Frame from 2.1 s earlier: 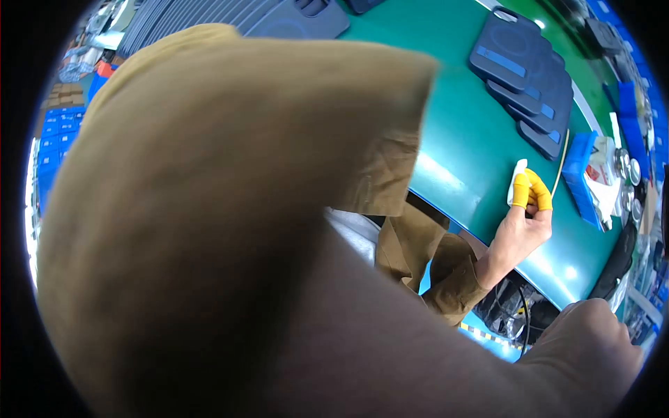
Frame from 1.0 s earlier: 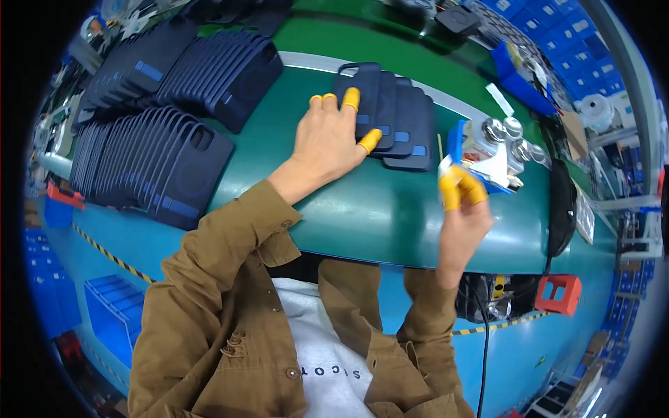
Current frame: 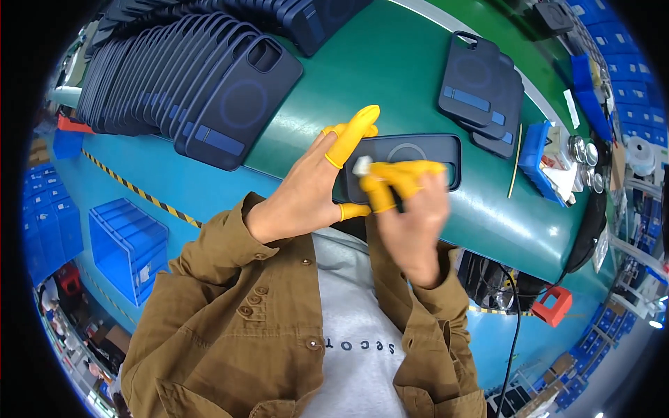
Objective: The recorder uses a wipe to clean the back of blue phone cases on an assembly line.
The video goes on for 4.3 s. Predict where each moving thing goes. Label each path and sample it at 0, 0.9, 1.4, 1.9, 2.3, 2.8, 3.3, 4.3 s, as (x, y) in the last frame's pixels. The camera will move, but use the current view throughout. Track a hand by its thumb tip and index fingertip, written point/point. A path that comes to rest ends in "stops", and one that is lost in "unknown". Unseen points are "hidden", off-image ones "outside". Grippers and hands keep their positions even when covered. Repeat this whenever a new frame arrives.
small white wipe: (363, 166) (364, 176) (438, 165) (362, 162) (392, 180) (431, 150) (367, 151) (484, 183)
left hand: (366, 205)/(380, 114) (370, 208)/(376, 105) (367, 212)/(372, 106) (366, 203)/(377, 106) (368, 211)/(377, 105) (367, 212)/(373, 103) (370, 206)/(372, 102) (346, 168)/(357, 137)
right hand: (375, 178)/(382, 169) (381, 187)/(380, 175) (437, 180)/(446, 169) (374, 178)/(382, 173) (404, 190)/(412, 181) (437, 165)/(446, 158) (376, 167)/(386, 161) (487, 182)/(490, 177)

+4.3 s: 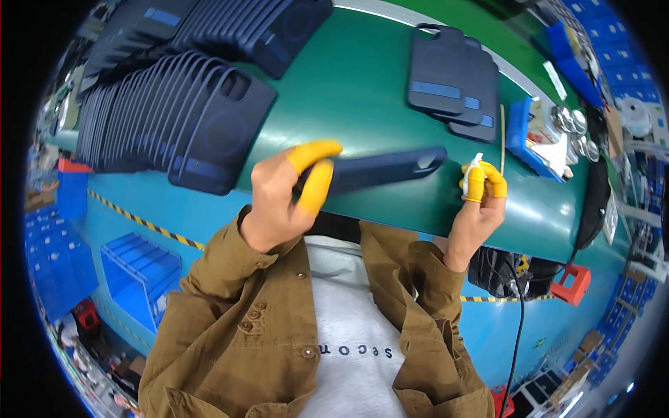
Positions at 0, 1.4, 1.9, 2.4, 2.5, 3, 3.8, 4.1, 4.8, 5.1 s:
small white wipe: (471, 170) (389, 138) (463, 152) (436, 138) (439, 144) (411, 100) (458, 155) (463, 152) (566, 112) (432, 138)
dark blue phone case: (378, 170) (357, 169) (363, 167) (368, 167) (368, 169) (352, 171) outside stops
dark blue phone case: (437, 69) (437, 69) (437, 69) (437, 69) (437, 69) (437, 69) (435, 58) (433, 50) (384, 156) (382, 161)
left hand: (326, 178)/(331, 147) (343, 211)/(293, 118) (338, 215)/(295, 122) (339, 216)/(297, 128) (340, 215)/(305, 132) (323, 217)/(297, 148) (448, 116)/(439, 65) (436, 88)/(423, 48) (360, 202)/(354, 124) (352, 211)/(341, 115)
right hand: (474, 169)/(477, 164) (395, 153)/(402, 138) (461, 158)/(466, 151) (439, 150)/(446, 142) (441, 155)/(447, 146) (418, 112)/(425, 104) (459, 156)/(465, 147) (467, 155)/(471, 144) (572, 118)/(582, 122) (437, 152)/(443, 142)

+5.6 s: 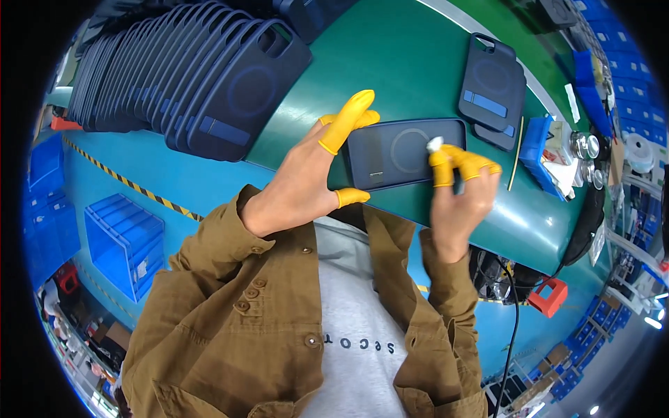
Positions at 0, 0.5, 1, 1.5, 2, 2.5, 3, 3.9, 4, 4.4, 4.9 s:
small white wipe: (435, 144) (407, 142) (439, 130) (457, 142) (380, 132) (361, 164) (430, 164) (446, 166) (451, 158) (376, 133) (515, 171)
left hand: (363, 197)/(369, 93) (360, 195)/(369, 95) (361, 195)/(372, 94) (359, 193)/(371, 97) (366, 192)/(371, 90) (363, 185)/(382, 97) (367, 189)/(384, 97) (365, 195)/(377, 94) (364, 194)/(375, 93) (362, 191)/(373, 92) (368, 181)/(392, 126)
right hand: (436, 157)/(449, 150) (407, 159)/(425, 155) (441, 144)/(455, 140) (456, 152)/(467, 153) (387, 151)/(398, 138) (385, 180)/(371, 160) (455, 173)/(443, 157) (463, 174)/(456, 159) (462, 169)/(462, 155) (381, 150)/(391, 143) (513, 171)/(520, 164)

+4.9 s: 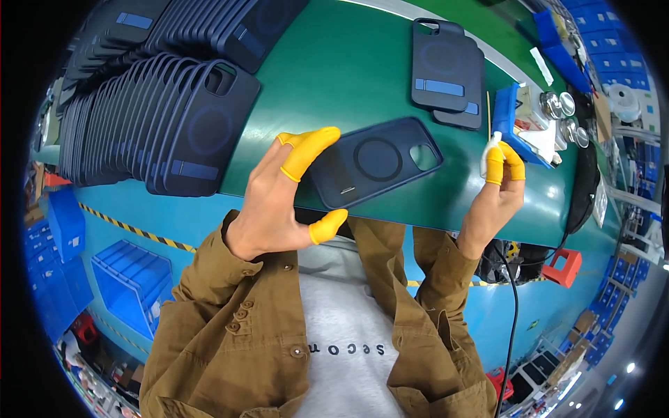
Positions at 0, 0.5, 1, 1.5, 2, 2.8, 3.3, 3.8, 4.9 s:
small white wipe: (490, 149) (413, 133) (379, 112) (387, 117) (375, 126) (437, 126) (384, 132) (427, 140) (472, 146)
dark blue phone case: (375, 161) (356, 157) (358, 158) (362, 154) (364, 151) (359, 151) (350, 148) (217, 17) outside
dark blue phone case: (439, 65) (439, 65) (439, 65) (439, 65) (439, 65) (439, 65) (439, 65) (439, 65) (454, 56)
left hand: (335, 191)/(341, 133) (330, 207)/(312, 122) (335, 211)/(301, 112) (337, 210)/(306, 110) (336, 204)/(310, 111) (329, 207)/(310, 119) (323, 200)/(320, 127) (185, 85)/(161, 10) (461, 119)/(473, 91)
right hand: (487, 150)/(494, 142) (413, 150)/(425, 139) (387, 124)/(394, 114) (396, 133)/(404, 120) (381, 143)/(393, 137) (439, 142)/(447, 135) (392, 146)/(401, 137) (429, 145)/(434, 140) (481, 144)/(477, 136)

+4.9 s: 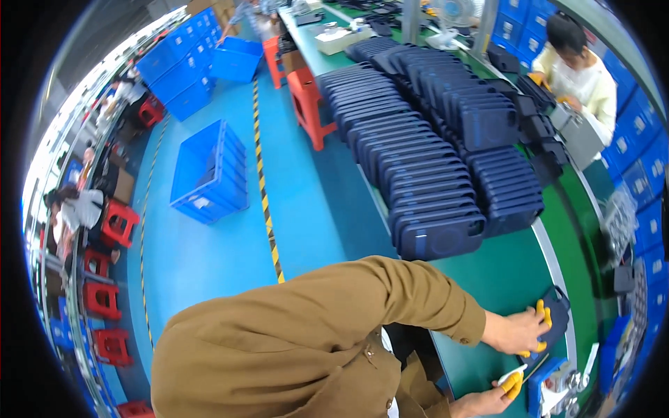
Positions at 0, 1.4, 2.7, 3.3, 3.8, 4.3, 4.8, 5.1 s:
small white wipe: (512, 374) (485, 329) (448, 321) (470, 344) (456, 318) (468, 311) (491, 367) (498, 349)
dark blue phone case: (551, 317) (473, 334) stops
left hand: (519, 356)/(540, 345) (431, 333)/(495, 298) (438, 335)/(494, 291) (433, 335)/(494, 293) (432, 334)/(492, 292) (430, 330)/(488, 295) (432, 331)/(487, 302) (433, 331)/(488, 302)
right hand: (519, 375)/(519, 371) (481, 340)/(490, 341) (452, 335)/(452, 320) (470, 355)/(479, 352) (455, 331)/(466, 330) (464, 316)/(472, 323) (484, 374)/(489, 375) (486, 359)/(493, 363)

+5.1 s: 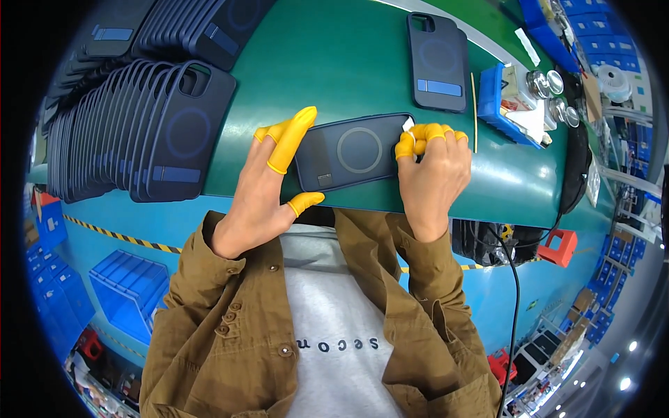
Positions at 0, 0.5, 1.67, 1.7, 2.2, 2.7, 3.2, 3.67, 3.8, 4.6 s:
small white wipe: (408, 125) (404, 121) (306, 182) (308, 179) (298, 190) (286, 180) (374, 108) (432, 142) (464, 153) (446, 141)
left hand: (314, 194)/(316, 113) (312, 194)/(319, 115) (312, 205)/(307, 120) (313, 205)/(306, 120) (316, 202)/(292, 122) (312, 196)/(282, 119) (325, 207)/(285, 110) (311, 204)/(302, 118) (311, 203)/(302, 117) (308, 205)/(285, 118)
right hand: (407, 145)/(419, 144) (404, 140)/(418, 144) (325, 186)/(332, 177) (320, 190)/(327, 180) (318, 197)/(319, 184) (304, 190)/(303, 181) (377, 123)/(384, 118) (428, 156)/(440, 149) (462, 154)/(467, 145) (445, 148)/(450, 141)

